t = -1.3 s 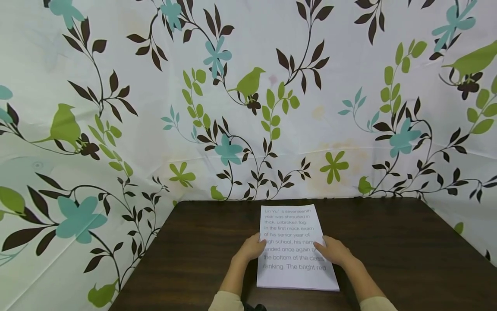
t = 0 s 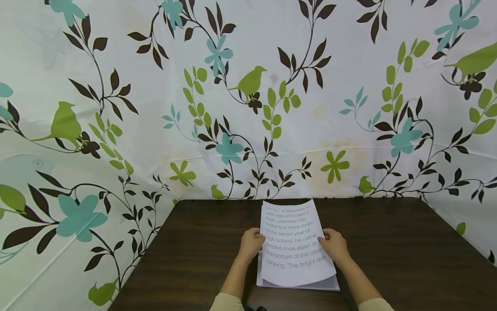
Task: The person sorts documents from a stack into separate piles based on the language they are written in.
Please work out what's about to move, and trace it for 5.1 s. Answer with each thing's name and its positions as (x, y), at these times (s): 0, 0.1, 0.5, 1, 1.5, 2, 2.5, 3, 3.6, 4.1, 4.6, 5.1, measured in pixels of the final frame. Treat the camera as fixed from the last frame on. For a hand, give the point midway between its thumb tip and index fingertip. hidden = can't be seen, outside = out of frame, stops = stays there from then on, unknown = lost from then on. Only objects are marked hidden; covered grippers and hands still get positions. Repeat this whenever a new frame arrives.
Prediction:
white sheet with English text: (293, 241) (293, 242) (294, 244) (294, 240) (287, 231) (268, 225) (247, 221) (230, 222) (220, 225) (216, 234) (218, 240) (218, 242)
left hand: (260, 237) (260, 239) (262, 250) (260, 247) (251, 242) (233, 236) (212, 234) (193, 235) (182, 236) (178, 243) (180, 250) (180, 252)
right hand: (322, 240) (322, 242) (325, 248) (328, 248) (321, 243) (301, 235) (279, 229) (260, 229) (248, 235) (244, 244) (243, 251) (241, 255)

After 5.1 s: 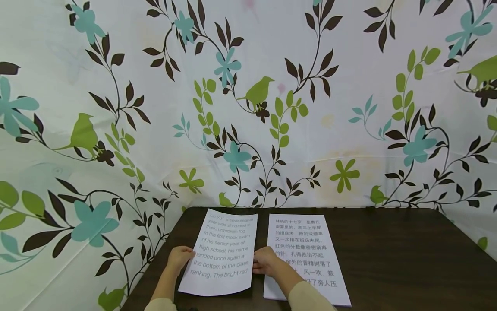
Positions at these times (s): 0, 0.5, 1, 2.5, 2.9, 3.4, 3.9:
left hand: (188, 259) (186, 258) (183, 255) (250, 224) (257, 231) (260, 239) (263, 246)
right hand: (248, 263) (252, 264) (256, 262) (321, 225) (330, 232) (338, 243) (341, 249)

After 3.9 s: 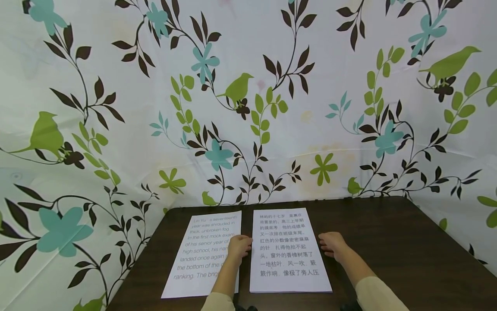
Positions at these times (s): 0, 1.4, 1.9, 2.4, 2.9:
left hand: (248, 243) (248, 238) (252, 246) (255, 253) (256, 252)
right hand: (322, 241) (318, 239) (315, 244) (316, 251) (323, 250)

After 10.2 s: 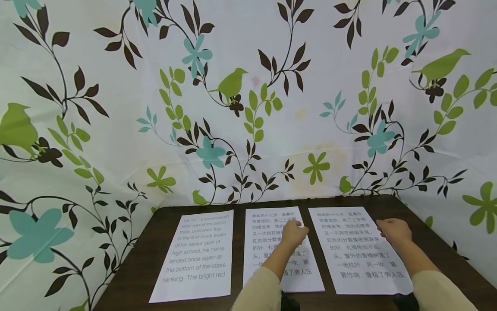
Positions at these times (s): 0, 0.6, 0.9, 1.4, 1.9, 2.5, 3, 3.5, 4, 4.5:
left hand: (303, 230) (275, 223) (263, 224) (250, 228) (241, 238) (240, 249) (243, 248) (243, 246) (242, 247) (243, 254)
right hand: (384, 226) (351, 217) (338, 219) (322, 222) (315, 232) (312, 243) (312, 244) (313, 242) (312, 242) (311, 247)

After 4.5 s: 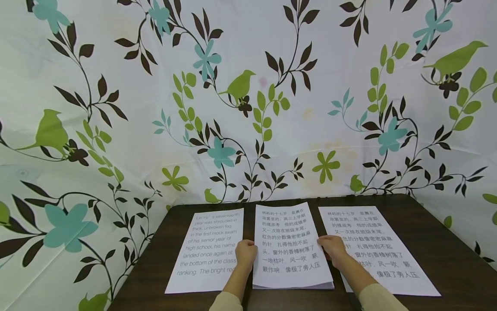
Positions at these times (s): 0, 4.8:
white sheet with Chinese text: (287, 242) (371, 243)
left hand: (253, 250) (337, 252)
right hand: (320, 245) (417, 251)

